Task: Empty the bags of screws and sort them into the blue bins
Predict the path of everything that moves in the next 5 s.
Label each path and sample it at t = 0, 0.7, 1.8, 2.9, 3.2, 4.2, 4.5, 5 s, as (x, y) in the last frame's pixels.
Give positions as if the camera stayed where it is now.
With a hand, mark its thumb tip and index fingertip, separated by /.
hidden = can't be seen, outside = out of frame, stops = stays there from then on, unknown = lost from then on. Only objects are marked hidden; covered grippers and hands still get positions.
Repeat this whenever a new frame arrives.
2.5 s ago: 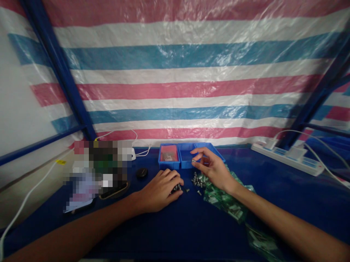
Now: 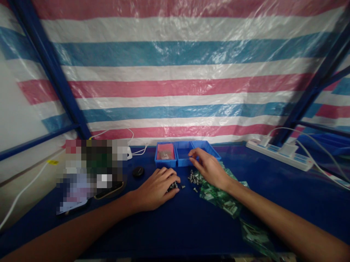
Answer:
small silver screw: (184, 187) (184, 187) (184, 187) (180, 186) (180, 183) (183, 172) (186, 167) (185, 168)
left hand: (180, 190)/(181, 184) (179, 190)/(184, 178) (146, 187)/(146, 167) (178, 188)/(173, 183) (175, 187)/(172, 183) (177, 188)/(177, 178) (177, 188)/(178, 176) (176, 187)/(177, 179)
right hand: (192, 158)/(189, 157) (194, 159)/(189, 159) (188, 159)/(186, 152) (180, 186)/(180, 187) (182, 184)/(182, 181) (187, 174)/(186, 173) (189, 170)/(187, 169) (188, 173)/(187, 171)

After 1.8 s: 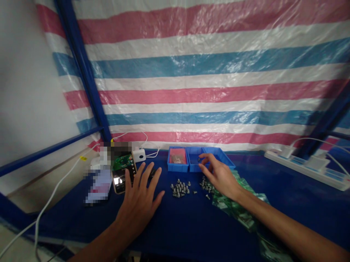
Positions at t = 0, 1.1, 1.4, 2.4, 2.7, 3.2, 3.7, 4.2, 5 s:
small silver screw: (195, 192) (192, 191) (192, 188) (196, 177) (199, 173) (198, 174) (199, 163) (203, 158) (203, 163)
left hand: (160, 188)/(161, 169) (190, 193)/(185, 188) (187, 192)/(184, 187) (189, 192)/(190, 183) (189, 193)/(191, 181) (189, 192)/(189, 184) (189, 191)/(190, 183) (189, 192)/(189, 183) (187, 191)/(185, 182)
right hand: (201, 165)/(199, 158) (193, 191)/(192, 192) (194, 189)/(194, 186) (199, 180)/(198, 179) (202, 176)/(200, 175) (200, 179)/(199, 176) (202, 163)/(199, 159) (204, 159)/(201, 155) (203, 163)/(203, 160)

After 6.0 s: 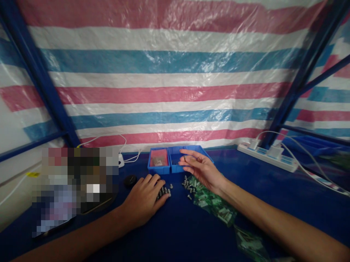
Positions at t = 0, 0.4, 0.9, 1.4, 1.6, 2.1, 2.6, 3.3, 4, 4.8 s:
left hand: (168, 194)/(165, 185) (168, 195)/(166, 185) (167, 195)/(165, 186) (168, 195)/(166, 185) (168, 195)/(166, 185) (168, 195)/(166, 185) (168, 194)/(166, 185) (167, 195)/(166, 185) (168, 195)/(168, 184) (169, 198)/(173, 192)
right hand: (185, 159)/(182, 152) (181, 165)/(183, 160) (183, 160)/(181, 154) (184, 159)/(179, 156) (186, 159)/(180, 155) (183, 161)/(179, 156) (180, 164)/(177, 159) (190, 156)/(183, 156) (182, 162)/(178, 154) (184, 160)/(179, 160)

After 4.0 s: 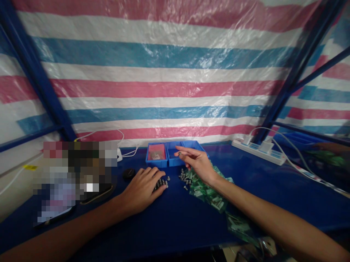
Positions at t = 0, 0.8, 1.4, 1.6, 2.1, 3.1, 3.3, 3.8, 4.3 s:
small silver screw: (180, 155) (182, 153) (184, 152) (183, 153) (176, 158) (181, 155) (180, 156) (176, 160) (176, 161)
left hand: (166, 186)/(166, 176) (167, 189)/(171, 183) (167, 187)/(174, 178) (167, 188)/(173, 178) stops
right hand: (179, 155)/(176, 148) (181, 153)/(176, 153) (183, 150)/(179, 152) (183, 152)/(178, 152) (176, 160)/(173, 156) (181, 153)/(175, 154) (180, 154)/(174, 155) (176, 161)/(173, 158) (177, 163)/(175, 160)

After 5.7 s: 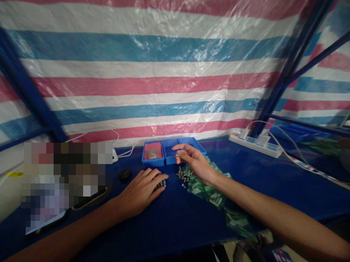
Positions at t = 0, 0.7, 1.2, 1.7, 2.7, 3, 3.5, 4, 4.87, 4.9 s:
small silver screw: hidden hidden hidden (171, 177) (172, 178) (172, 177) (173, 175) (173, 175) (175, 163) (175, 163)
left hand: (165, 188)/(169, 179) (165, 188)/(170, 178) (164, 187)/(173, 179) (165, 189)/(173, 181) (165, 190)/(172, 184) (165, 188)/(170, 184) (164, 189)/(168, 187) stops
right hand: (177, 151)/(173, 150) (184, 153)/(182, 154) (183, 154)/(181, 155) (174, 176)/(171, 178) (173, 178)/(174, 179) (174, 177)/(174, 177) (174, 175)/(174, 176) (174, 175)/(173, 175) (178, 166)/(178, 165) (178, 165)/(178, 164)

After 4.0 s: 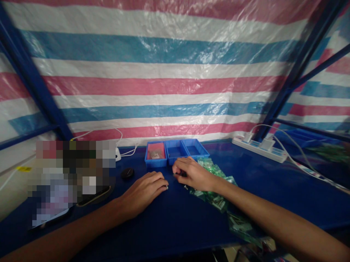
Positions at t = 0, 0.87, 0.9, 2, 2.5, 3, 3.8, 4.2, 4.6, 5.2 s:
small silver screw: (176, 175) (178, 164) (178, 164) (180, 156) (181, 155) stops
right hand: (177, 176)/(176, 176) (181, 167)/(181, 166) (181, 166)/(181, 165) (181, 155)/(176, 154) (182, 152)/(176, 155) (183, 151)/(176, 152) (182, 156)/(176, 152) (184, 150)/(177, 152) (183, 151)/(178, 151) (183, 153)/(179, 151)

